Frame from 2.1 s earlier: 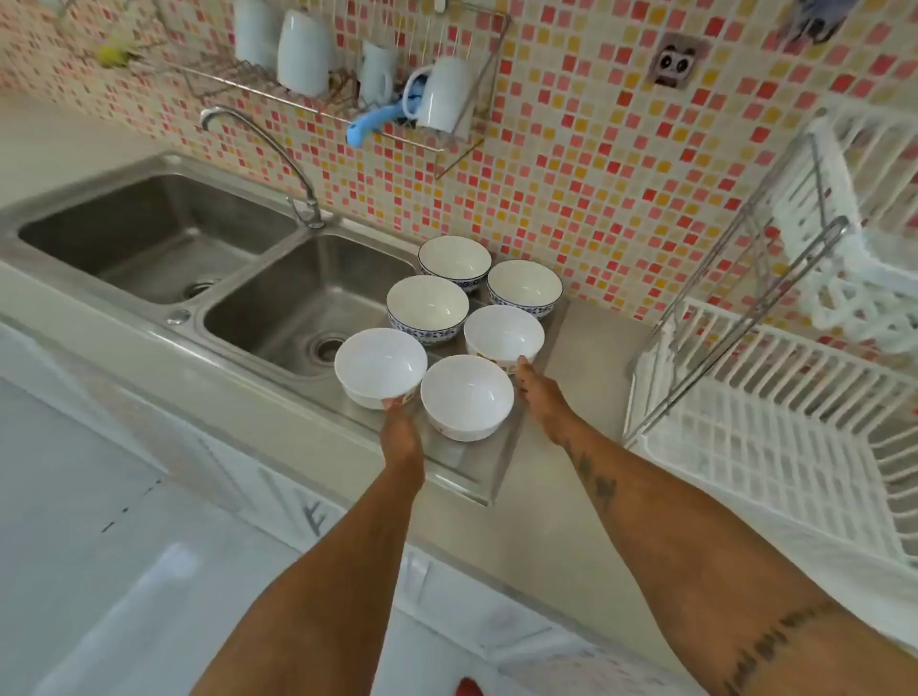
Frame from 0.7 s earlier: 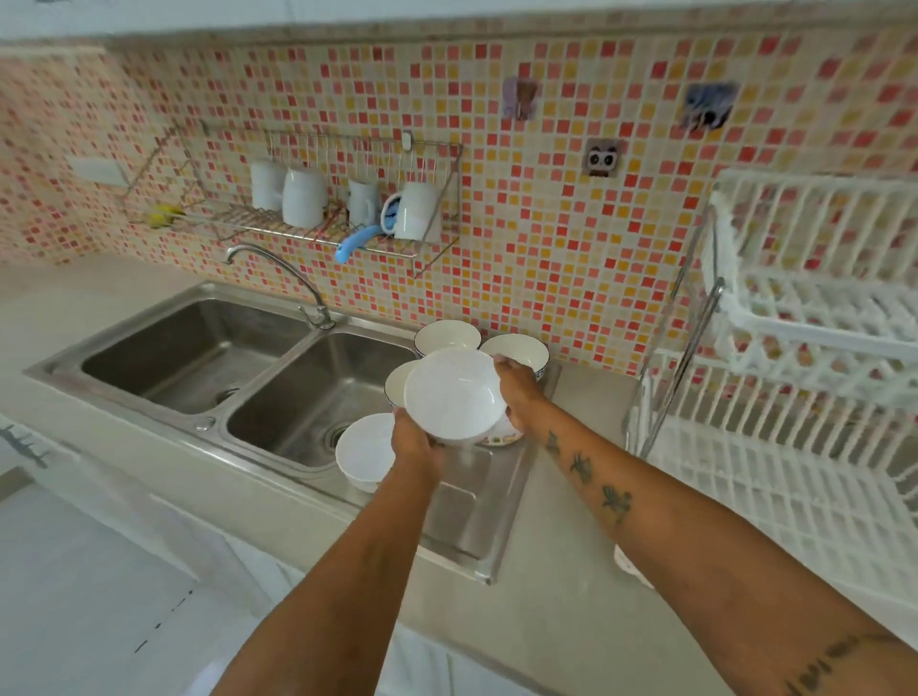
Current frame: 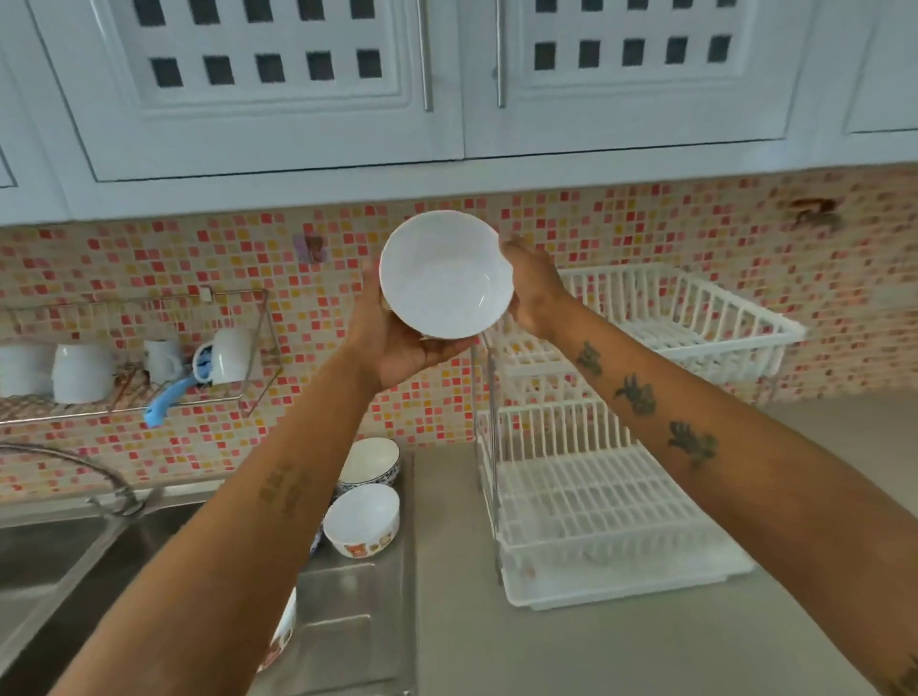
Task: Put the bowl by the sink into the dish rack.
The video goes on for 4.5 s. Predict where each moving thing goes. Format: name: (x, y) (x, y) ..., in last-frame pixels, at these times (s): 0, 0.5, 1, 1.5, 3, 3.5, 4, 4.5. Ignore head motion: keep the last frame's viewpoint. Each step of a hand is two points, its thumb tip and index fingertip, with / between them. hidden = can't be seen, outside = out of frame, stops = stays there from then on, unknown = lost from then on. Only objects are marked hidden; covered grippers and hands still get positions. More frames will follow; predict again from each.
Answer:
white bowl with cartoon print: (446, 274) (637, 258) (704, 311) (701, 326) hidden hidden hidden hidden
white bowl with cartoon print: (281, 629) (281, 629) (281, 629) (281, 629) (281, 629) (281, 629) (247, 618) (242, 561)
left hand: (397, 261)/(444, 278) (600, 228)/(609, 251) (720, 327)/(673, 294) (697, 348)/(668, 308) (99, 472)/(111, 484) (154, 599)/(194, 607) (182, 614)/(218, 612) (167, 556)/(213, 549)
right hand: (499, 244)/(479, 244) (693, 218)/(660, 233) (712, 277)/(704, 290) (714, 311)/(704, 309) (249, 441)/(240, 454) (281, 553)/(284, 534) (279, 577)/(270, 585) (281, 520)/(277, 521)

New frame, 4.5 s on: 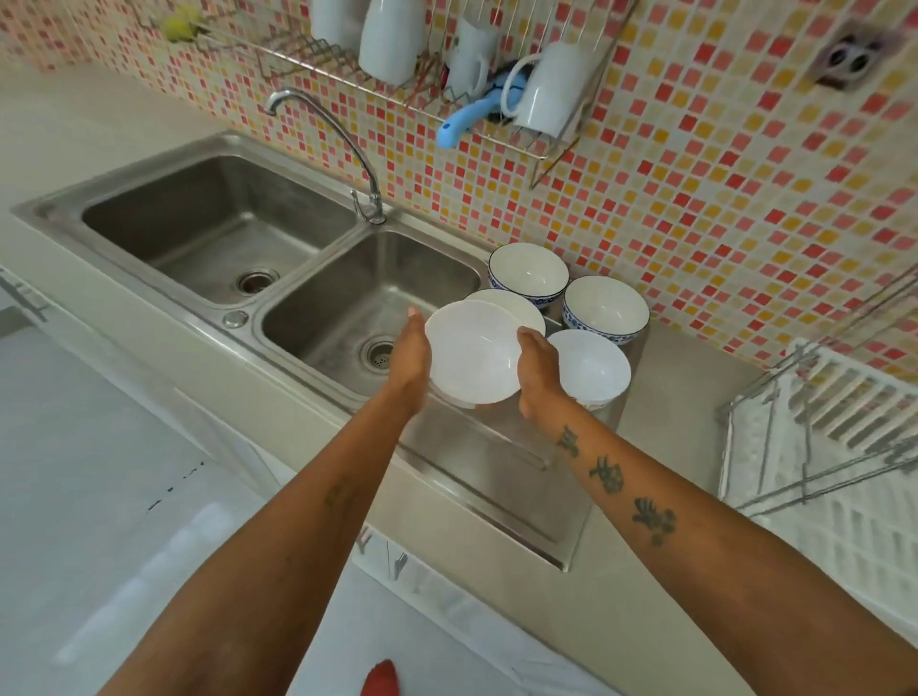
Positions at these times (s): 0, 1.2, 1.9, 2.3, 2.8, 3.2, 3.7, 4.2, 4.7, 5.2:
white bowl with cartoon print: (473, 353) hidden outside outside outside outside outside stops

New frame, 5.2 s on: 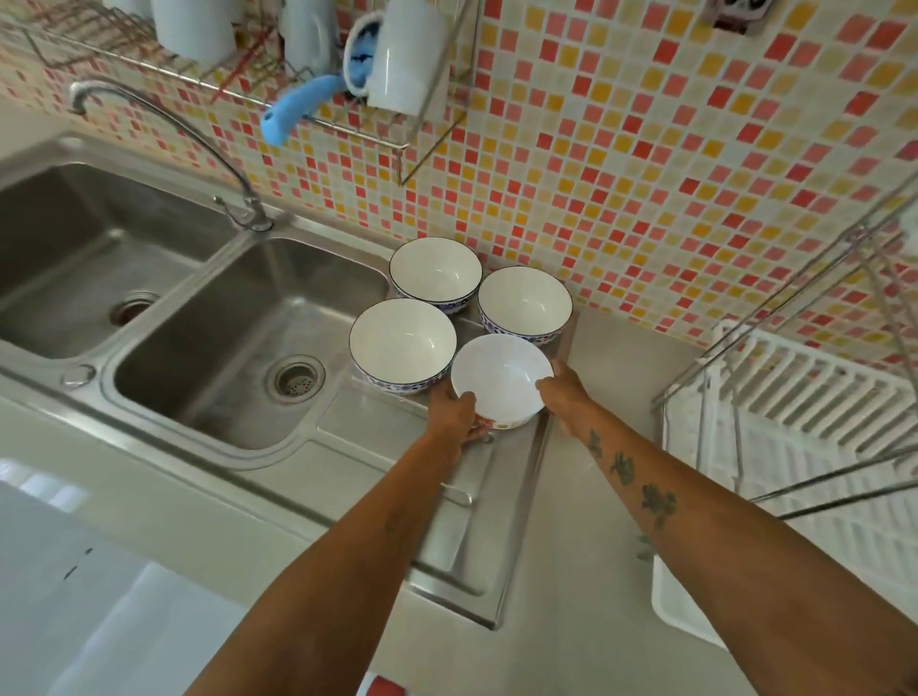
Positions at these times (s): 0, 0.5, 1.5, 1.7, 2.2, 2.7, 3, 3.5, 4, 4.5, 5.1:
white bowl with cartoon print: (501, 382) (504, 384) hidden hidden hidden outside outside hidden hidden hidden hidden

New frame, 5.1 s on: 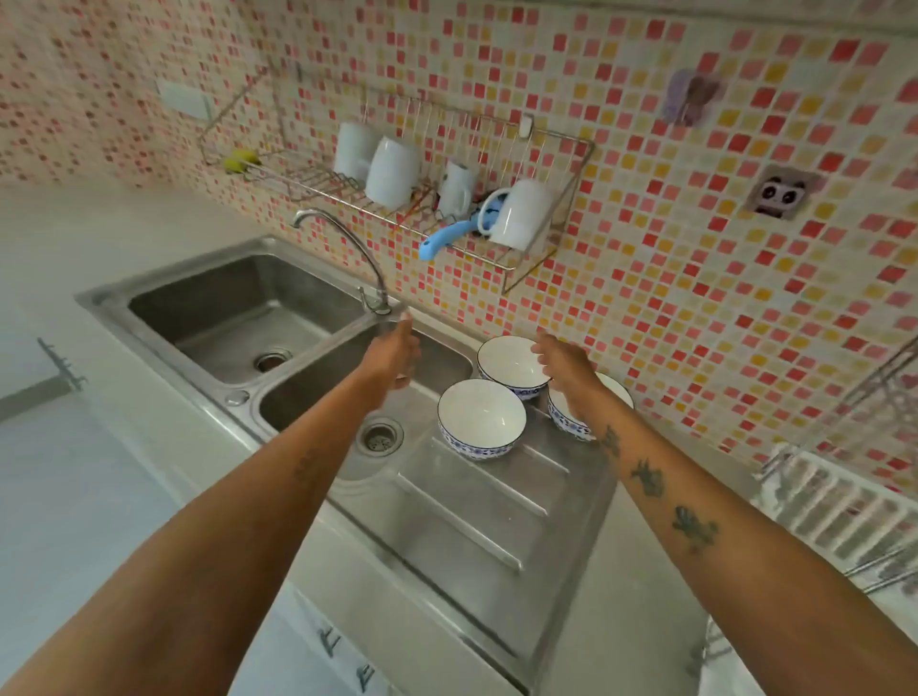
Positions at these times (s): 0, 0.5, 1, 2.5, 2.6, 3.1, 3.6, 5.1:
blue-patterned ceramic bowl: (482, 419) (482, 419) (480, 418) outside outside outside outside outside
left hand: (411, 310)/(426, 346) (433, 371)/(448, 390) (439, 379)/(460, 394) outside outside outside outside (530, 318)/(524, 349)
right hand: (536, 333)/(526, 351) (524, 382)/(515, 400) (513, 398)/(504, 407) unknown

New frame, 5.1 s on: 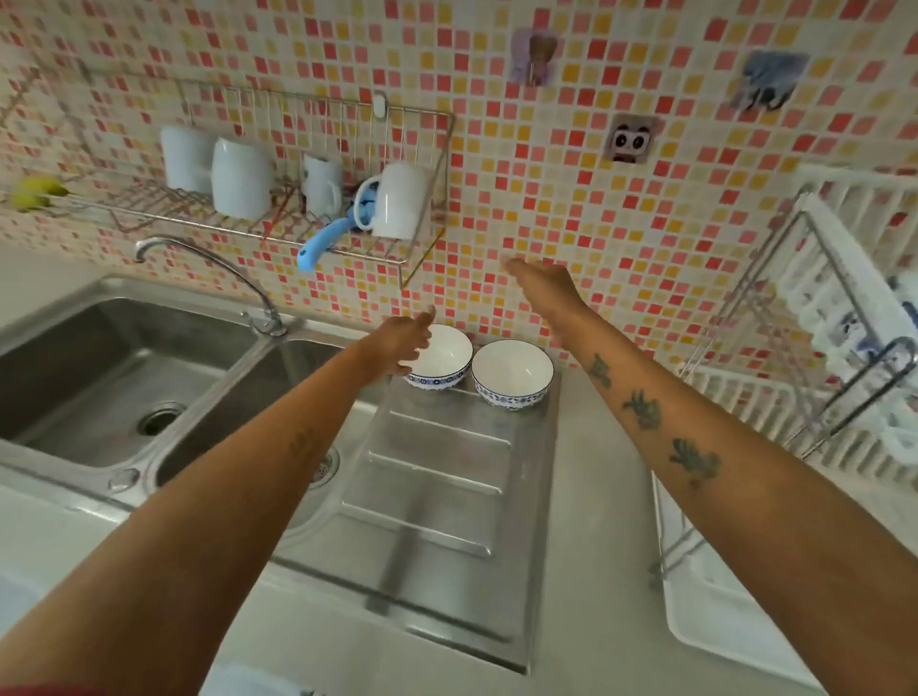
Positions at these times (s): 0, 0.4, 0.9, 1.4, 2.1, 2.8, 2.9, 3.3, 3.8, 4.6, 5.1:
blue-patterned ceramic bowl: (512, 373) (512, 373) (515, 379) (515, 380) (535, 291) outside outside outside outside outside outside
left hand: (435, 308)/(437, 340) (477, 364)/(476, 384) (487, 367)/(489, 377) (497, 389)/(486, 374) (501, 261)/(548, 270) outside outside outside outside outside outside
right hand: (502, 262)/(511, 277) (541, 340)/(540, 350) (528, 381)/(541, 369) (533, 399)/(543, 370) (592, 311)/(591, 247) outside outside outside outside outside outside

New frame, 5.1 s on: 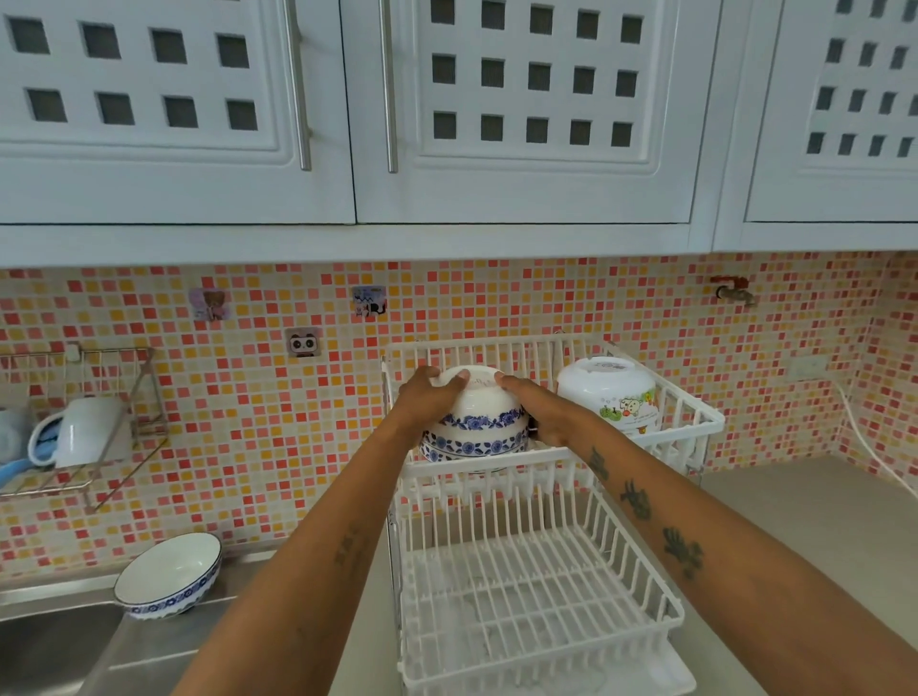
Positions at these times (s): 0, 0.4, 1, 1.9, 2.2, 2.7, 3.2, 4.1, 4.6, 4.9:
blue-patterned ceramic bowl: (168, 575) (168, 575) (168, 575) (168, 575) (168, 575) (169, 570) (168, 568) (159, 442) (429, 330) (478, 331)
left hand: (469, 369)/(440, 369) (456, 380)/(443, 368) (447, 358)/(436, 373) (46, 527)/(47, 563) (75, 591)/(80, 616) (144, 577)/(133, 590) (129, 604)/(130, 585) (91, 416)/(179, 434) (384, 294)/(421, 328) (500, 346)/(453, 322)
right hand: (494, 375)/(489, 391) (498, 385)/(489, 392) (476, 357)/(494, 339) (141, 494)/(185, 464) (188, 556)/(224, 548) (184, 568)/(215, 555) (196, 583)/(214, 547) (250, 441)/(233, 378) (499, 287)/(473, 293) (544, 299)/(516, 311)

